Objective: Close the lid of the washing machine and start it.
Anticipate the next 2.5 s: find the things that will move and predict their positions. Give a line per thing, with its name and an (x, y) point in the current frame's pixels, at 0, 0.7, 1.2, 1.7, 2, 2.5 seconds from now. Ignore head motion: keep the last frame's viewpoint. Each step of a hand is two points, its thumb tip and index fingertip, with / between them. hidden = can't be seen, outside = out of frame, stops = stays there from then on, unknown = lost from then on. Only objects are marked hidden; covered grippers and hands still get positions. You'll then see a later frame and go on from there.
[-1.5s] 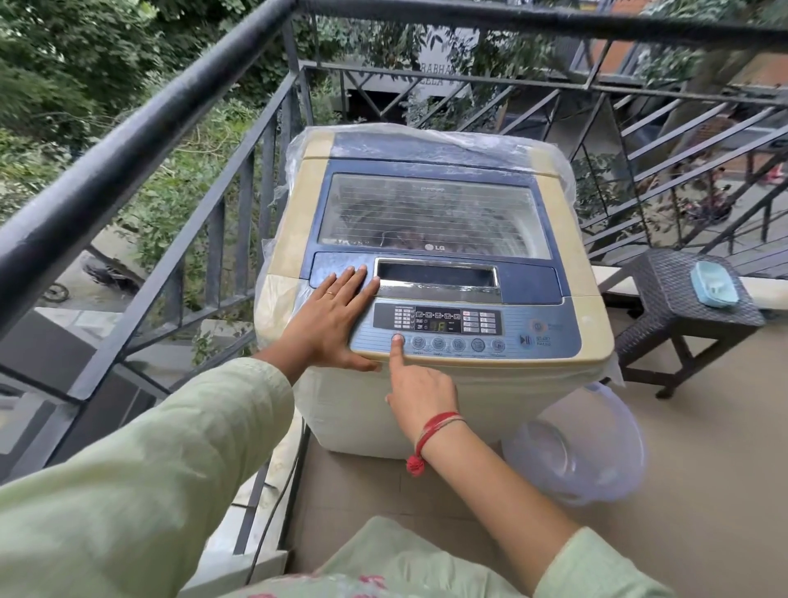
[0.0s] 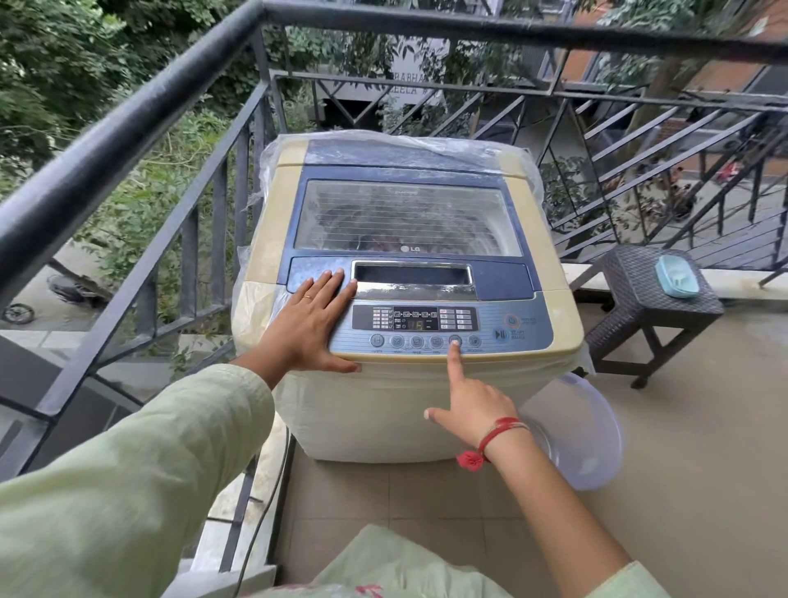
right hand: (424, 399)/(451, 330) (463, 380)/(459, 326) (480, 390)/(512, 327) (472, 385)/(500, 324) (472, 382)/(496, 328) (458, 392)/(471, 347)

